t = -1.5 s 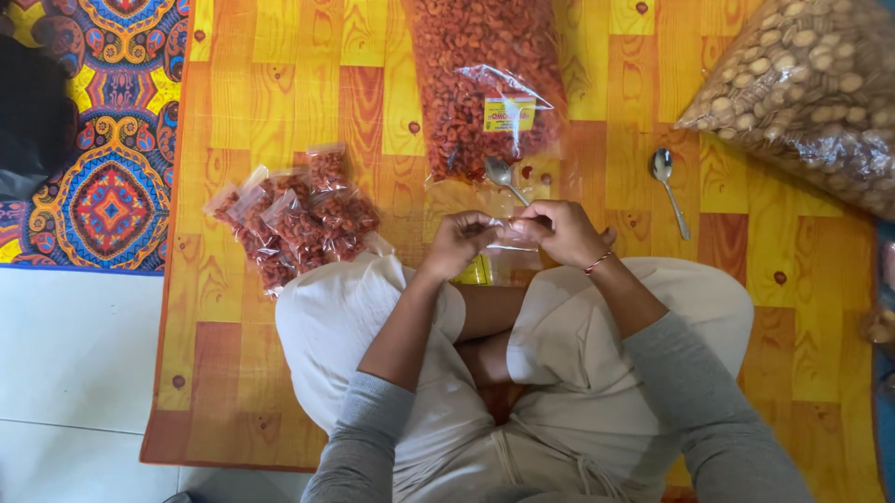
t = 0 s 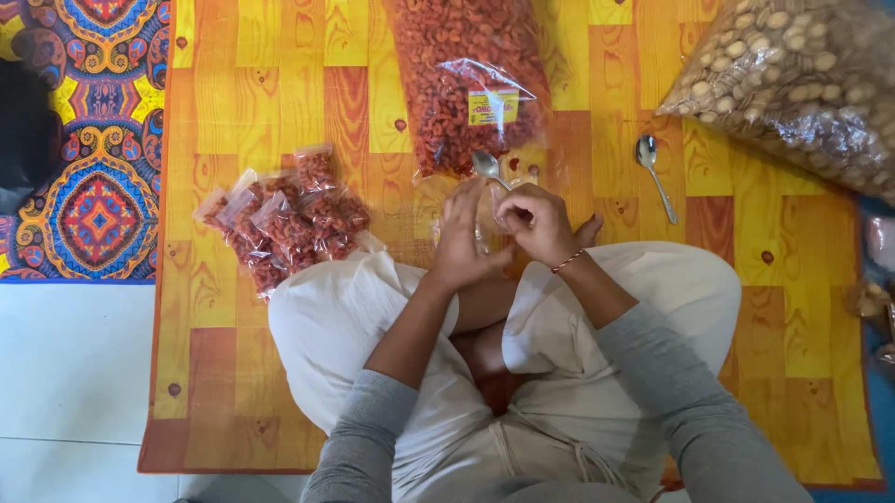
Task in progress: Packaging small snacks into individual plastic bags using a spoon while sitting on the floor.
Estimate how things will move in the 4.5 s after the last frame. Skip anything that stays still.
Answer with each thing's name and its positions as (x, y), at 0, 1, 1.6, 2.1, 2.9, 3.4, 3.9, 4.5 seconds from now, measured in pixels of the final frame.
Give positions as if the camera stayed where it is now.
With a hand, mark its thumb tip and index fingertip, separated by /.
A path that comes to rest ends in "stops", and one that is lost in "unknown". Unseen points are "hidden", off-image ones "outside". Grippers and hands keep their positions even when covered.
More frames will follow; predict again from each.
metal spoon: (498, 179) (504, 181) (519, 180) (550, 159) (521, 168) (538, 185) (546, 193) (513, 194)
small clear zip bag: (489, 217) (435, 184) (429, 184) (475, 205) (471, 207) (465, 200) (468, 198) (480, 202)
left hand: (509, 249)/(486, 179) (461, 196)/(428, 172) (465, 193)/(429, 170) (495, 223)/(470, 196) (486, 226)/(464, 190) (480, 216)/(457, 184) (479, 216)/(461, 179) (496, 221)/(477, 180)
right hand: (501, 212)/(497, 218) (520, 208)/(529, 204) (524, 206)/(543, 204) (573, 162)/(574, 155) (548, 178)/(543, 176) (570, 192)/(568, 189) (587, 191)/(583, 188) (527, 188)/(522, 185)

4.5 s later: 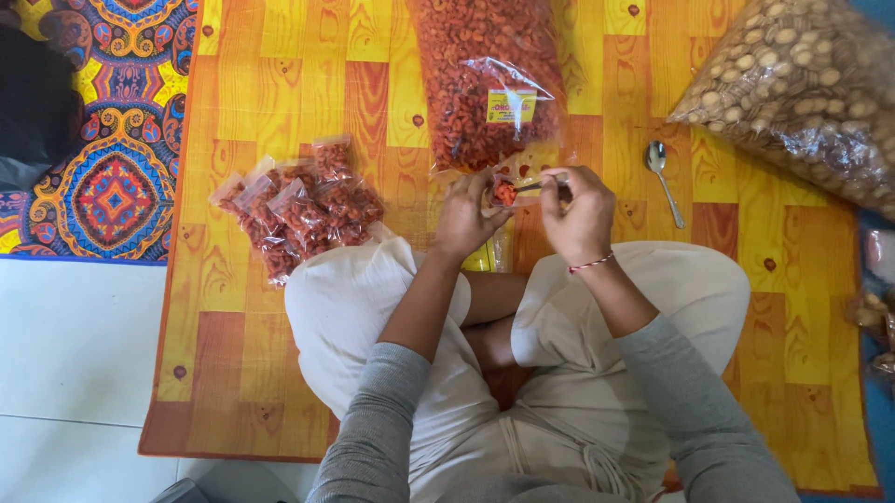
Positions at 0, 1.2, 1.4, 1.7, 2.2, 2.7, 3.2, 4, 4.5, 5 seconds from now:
metal spoon: (531, 186) (547, 192) (535, 194) (541, 192) (544, 179) (516, 175) (531, 184) (520, 185) (551, 178) (526, 164)
small clear zip bag: (496, 194) (443, 165) (442, 166) (443, 164) (443, 164) (443, 165) (446, 167) (445, 171) (474, 183) (467, 179)
left hand: (511, 214)/(494, 173) (471, 172)/(436, 151) (472, 172)/(436, 153) (470, 169)/(434, 149) (472, 168)/(434, 149) (468, 171)/(432, 153) (471, 177)/(439, 157) (469, 180)/(437, 160) (490, 195)/(468, 175) (491, 190)/(464, 167)
right hand: (547, 179)/(542, 176) (573, 191)/(575, 196) (561, 194)/(563, 197) (575, 195)/(569, 195) (570, 183)/(574, 187) (542, 184)/(540, 180) (563, 192)/(565, 186) (555, 195)/(553, 190) (592, 178)/(588, 174) (560, 177)/(550, 165)

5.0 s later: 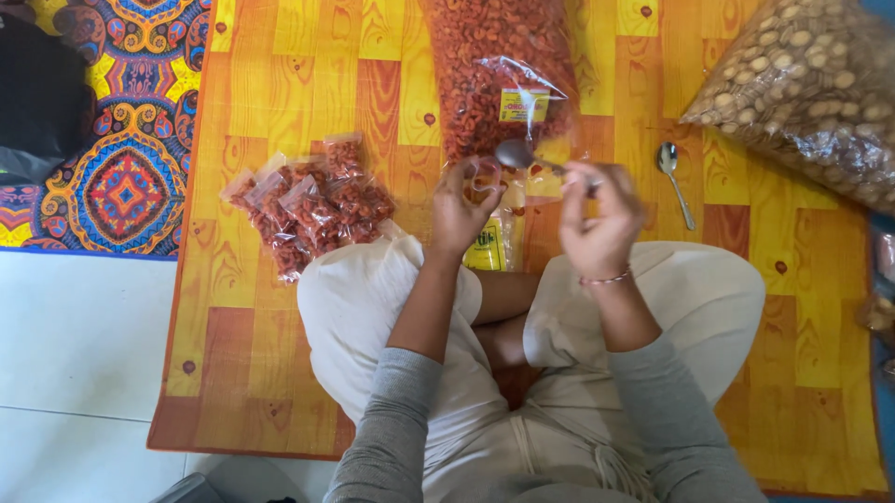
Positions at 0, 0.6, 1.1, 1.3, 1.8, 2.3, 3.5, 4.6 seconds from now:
metal spoon: (544, 163) (539, 181) (524, 185) (540, 186) (571, 184) (534, 181) (515, 193) (525, 182)
small clear zip bag: (481, 179) (461, 169) (456, 169) (460, 169) (487, 184) (501, 193) (495, 192) (460, 173)
left hand: (505, 190)/(478, 166) (487, 178)/(452, 156) (483, 177)/(452, 158) (485, 179)/(453, 158) (503, 198)/(480, 175) (516, 206)/(503, 170) (524, 200)/(503, 172) (489, 184)/(459, 158)
right hand: (578, 177)/(568, 165) (563, 191)/(559, 187) (549, 193)/(547, 190) (568, 197)/(566, 193) (611, 183)/(608, 181) (555, 170)/(549, 169) (528, 199)/(515, 199) (550, 194)/(547, 189)

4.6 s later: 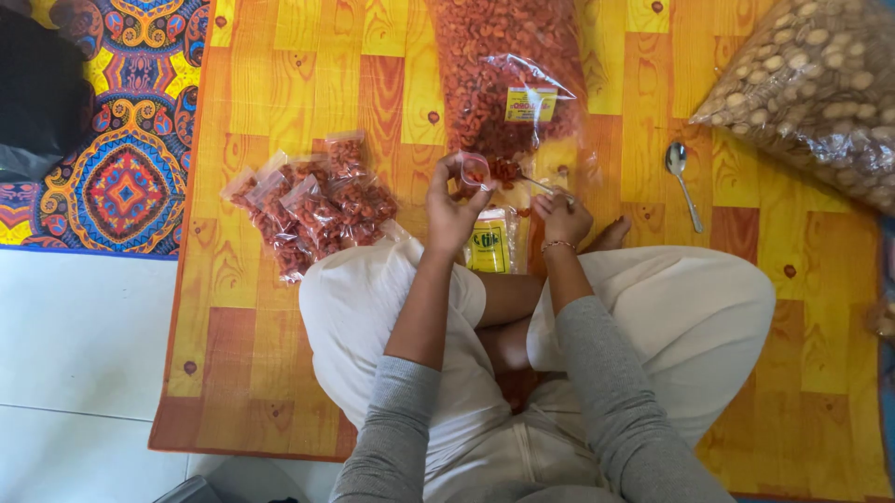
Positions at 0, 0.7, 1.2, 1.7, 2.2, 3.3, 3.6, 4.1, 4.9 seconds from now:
metal spoon: (534, 182) (582, 183) (568, 190) (587, 165) (542, 174) (582, 187) (559, 186) (568, 168) (544, 178)
small clear zip bag: (470, 173) (489, 185) (510, 192) (478, 172) (459, 168) (487, 180) (504, 186) (478, 177) (520, 197)
left hand: (499, 185)/(469, 158) (509, 199)/(490, 162) (520, 211)/(506, 174) (499, 186)/(471, 152) (486, 177)/(448, 147) (500, 193)/(478, 158) (516, 203)/(499, 164) (514, 185)/(478, 159) (544, 210)/(514, 173)
right hand: (560, 193)/(557, 189) (623, 189)/(619, 189) (608, 185)/(603, 181) (622, 177)/(619, 168) (564, 190)/(564, 184) (626, 197)/(623, 192) (598, 192)/(596, 185) (603, 177)/(593, 177) (545, 199)/(543, 198)

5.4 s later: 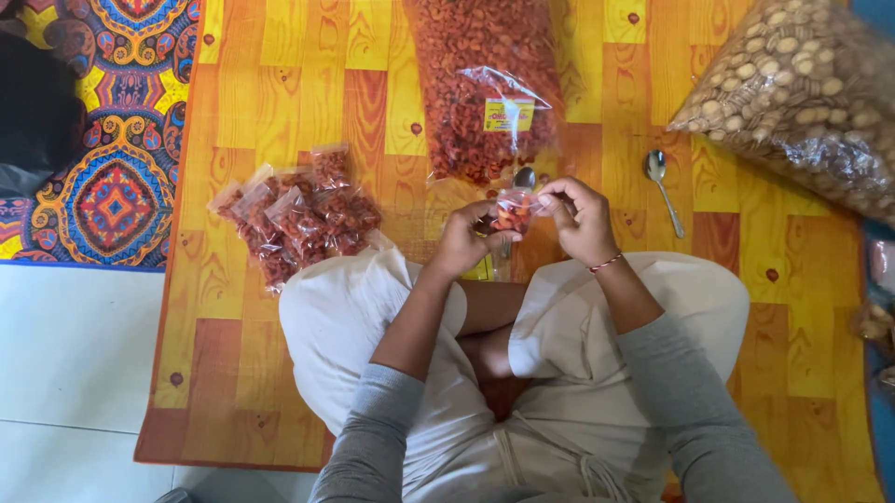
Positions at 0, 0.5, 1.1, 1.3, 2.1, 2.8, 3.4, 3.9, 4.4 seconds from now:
small clear zip bag: (512, 214) (507, 227) (507, 233) stops
left hand: (523, 239)/(513, 214) (512, 211)/(511, 204) (509, 213)/(511, 208) (506, 214)/(507, 214) (504, 210)/(504, 203) (519, 226)/(520, 209) (513, 218)/(514, 214) stops
right hand: (544, 194)/(540, 195) (512, 226)/(517, 199) (517, 217)/(515, 213) (514, 219)/(514, 214) (508, 236)/(512, 210) (520, 222)/(521, 207) (519, 232)/(524, 221) (521, 219)/(521, 210) (513, 219)/(522, 214)

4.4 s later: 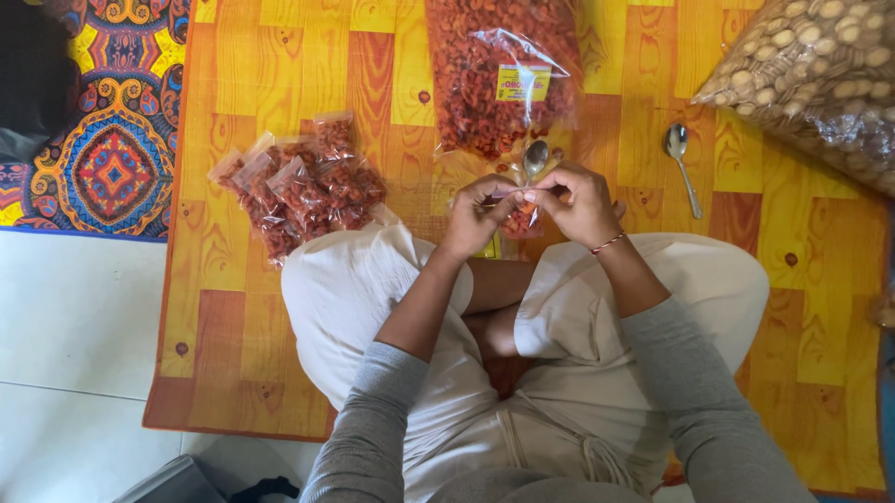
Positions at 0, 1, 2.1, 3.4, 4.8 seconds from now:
small clear zip bag: (520, 215) (524, 221) (518, 195) (319, 147) (329, 155)
left hand: (518, 191)/(521, 189) (514, 200)/(524, 199) (533, 213)/(527, 189) (310, 168)/(306, 172) (475, 223)/(467, 217)
right hand: (524, 195)/(533, 190) (530, 200)/(535, 194) (525, 206)/(530, 192) (325, 155)/(333, 147) (516, 214)/(512, 216)

